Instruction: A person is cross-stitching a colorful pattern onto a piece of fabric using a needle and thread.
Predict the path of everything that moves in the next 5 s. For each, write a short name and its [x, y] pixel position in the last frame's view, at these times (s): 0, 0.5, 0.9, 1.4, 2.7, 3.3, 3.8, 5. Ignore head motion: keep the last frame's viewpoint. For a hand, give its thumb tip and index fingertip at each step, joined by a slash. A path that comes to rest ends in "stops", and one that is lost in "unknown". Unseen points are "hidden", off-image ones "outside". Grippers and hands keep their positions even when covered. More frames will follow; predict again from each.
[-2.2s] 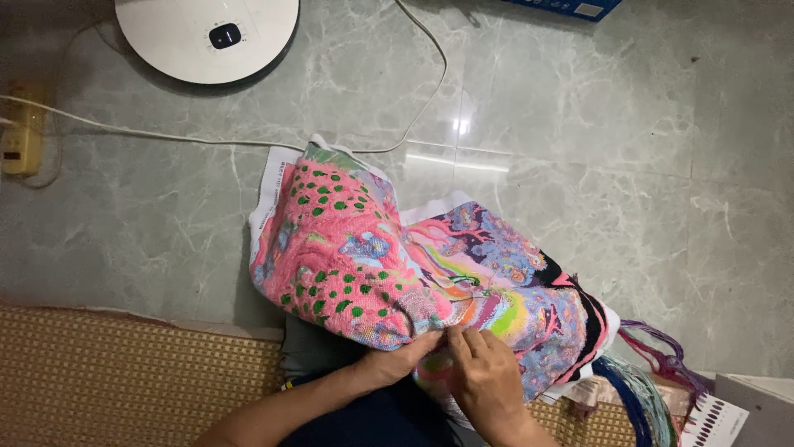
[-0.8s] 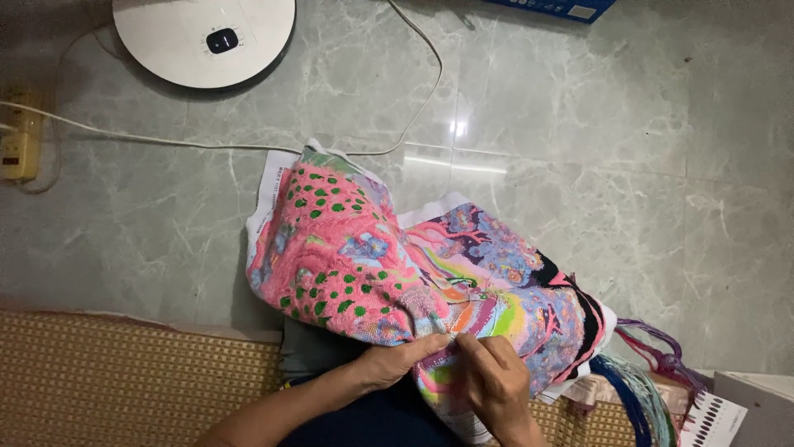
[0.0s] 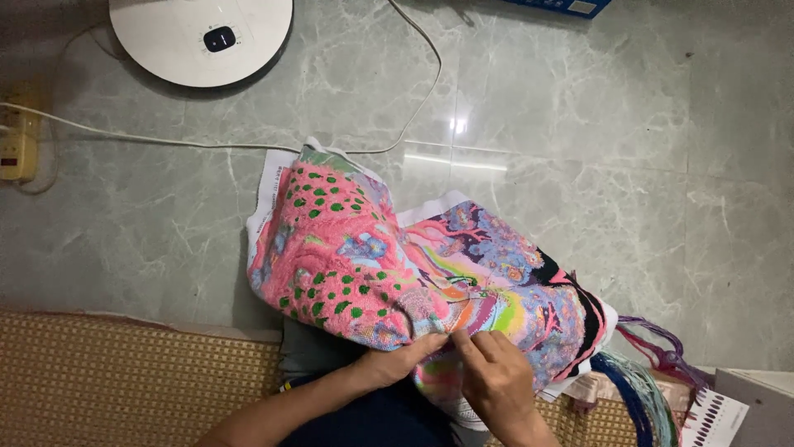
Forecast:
right hand: [468, 353]/[455, 325] [456, 349]/[455, 327] [459, 342]/[457, 335] [460, 348]/[456, 338] [465, 345]/[463, 336] [457, 339]/[459, 339] [439, 346]/[441, 330] unknown

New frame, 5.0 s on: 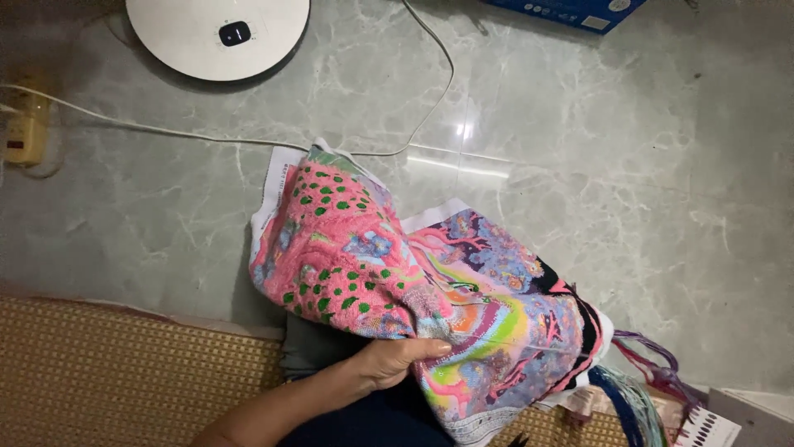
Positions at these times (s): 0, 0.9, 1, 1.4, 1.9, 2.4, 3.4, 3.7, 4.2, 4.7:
needle with pale thread: hidden [473, 399] [470, 399] [473, 348] [457, 342] [454, 340] [452, 336] [455, 342] [455, 339] [451, 335]
left hand: [443, 352]/[457, 325] [443, 353]/[456, 331] [442, 352]/[455, 334] [440, 353]/[453, 336] [440, 355]/[452, 343] [438, 355]/[450, 338] [434, 353]/[445, 345] [440, 356]/[453, 349] [439, 355]/[451, 341] [436, 353]/[443, 347]

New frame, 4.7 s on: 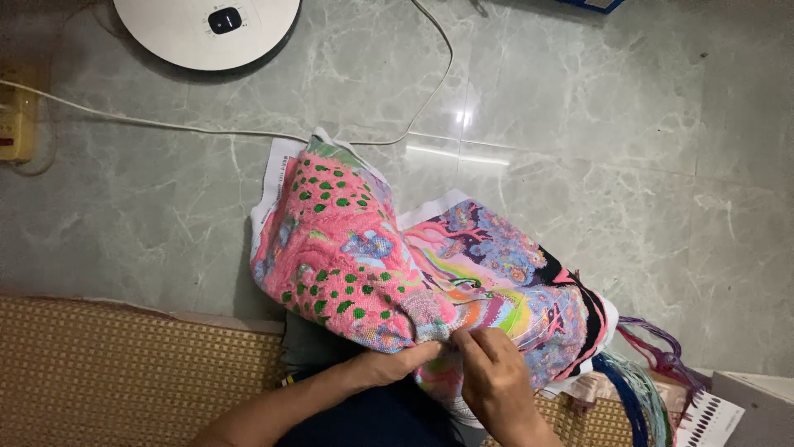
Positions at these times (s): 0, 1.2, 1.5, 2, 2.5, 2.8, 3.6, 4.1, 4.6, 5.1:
needle with pale thread: [450, 332] [452, 336] [451, 336] [451, 340] [455, 348] [456, 354] [446, 347] [452, 337] [457, 329] [553, 240]
left hand: [435, 349]/[443, 343] [438, 342]/[454, 338] [437, 342]/[453, 339] [439, 348]/[453, 332] [441, 368]/[451, 348] [441, 372]/[454, 357] [448, 375]/[449, 376] [438, 373]/[449, 366] stops
right hand: [463, 354]/[454, 331] [463, 350]/[456, 338] [465, 350]/[456, 338] [459, 347]/[457, 344] [461, 355]/[461, 346] [459, 358]/[460, 357] [468, 338]/[463, 346] [634, 269]/[632, 233] [459, 341]/[464, 345] [567, 228]/[565, 232]

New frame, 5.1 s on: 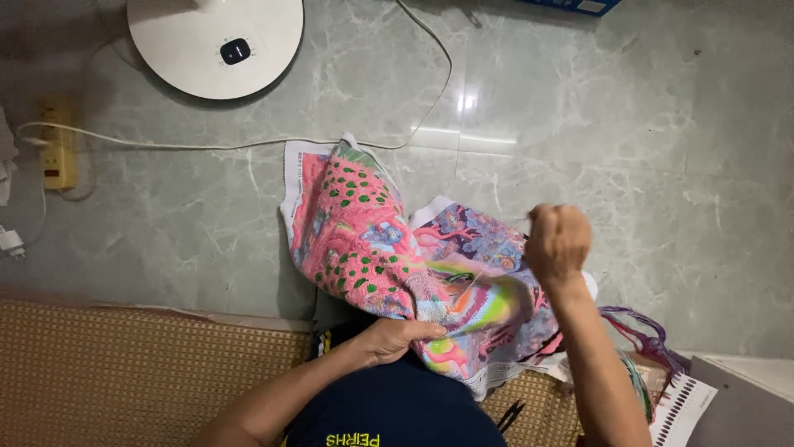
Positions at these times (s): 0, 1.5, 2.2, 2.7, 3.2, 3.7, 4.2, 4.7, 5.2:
needle with pale thread: [528, 221] [448, 318] stops
left hand: [437, 334]/[447, 329] [437, 326]/[448, 315] [437, 326]/[446, 318] [438, 325]/[449, 316] [440, 324]/[449, 314] [440, 322]/[446, 305] [438, 316]/[451, 316] stops
right hand: [540, 210]/[537, 214] [454, 337]/[454, 316] [456, 334]/[453, 313] [458, 332]/[452, 313] [459, 330]/[453, 313] [450, 339]/[454, 309] [454, 327]/[454, 324] [449, 325]/[451, 317] [450, 321]/[452, 316]

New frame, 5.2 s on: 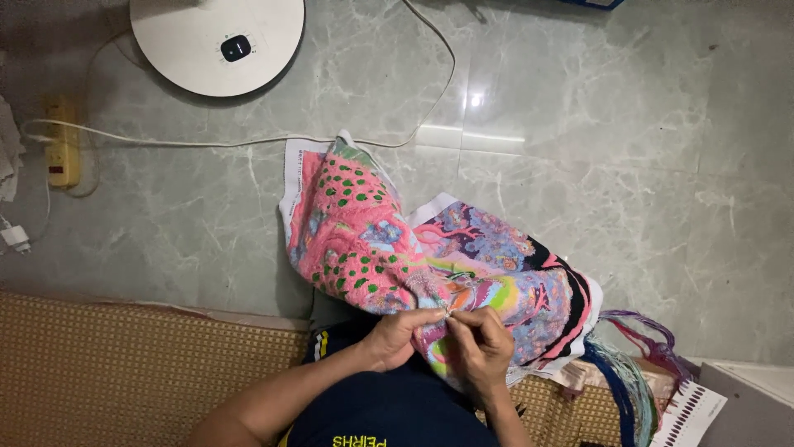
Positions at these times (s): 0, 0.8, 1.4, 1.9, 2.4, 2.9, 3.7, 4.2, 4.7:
needle with pale thread: [448, 314] [450, 319] [439, 311] [456, 292] [466, 298] [475, 302] [605, 248] [480, 311] [455, 308]
right hand: [452, 322]/[454, 317] [455, 328]/[453, 329] [438, 323]/[441, 307] [479, 267]/[471, 276] unknown

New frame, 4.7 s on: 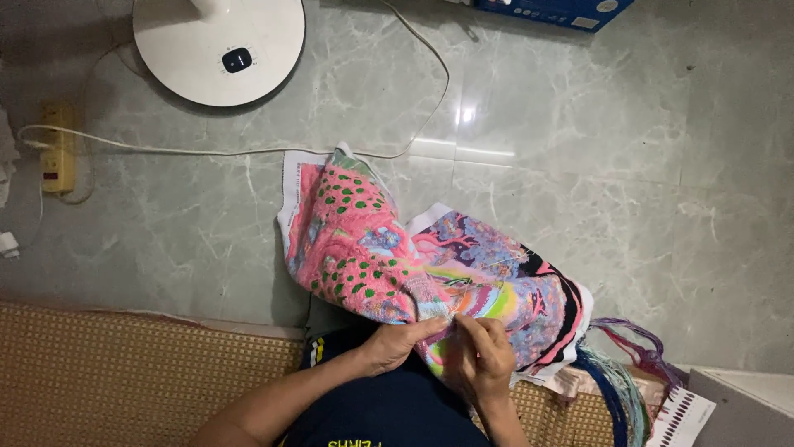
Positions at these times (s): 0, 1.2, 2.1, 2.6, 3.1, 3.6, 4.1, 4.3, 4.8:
right hand: [460, 332]/[460, 314] [451, 337]/[457, 314] [453, 339]/[458, 315] [456, 331]/[463, 313] [469, 335]/[470, 322] [468, 338]/[467, 319] [469, 338]/[465, 318] [446, 343]/[462, 316] [465, 333]/[466, 325]

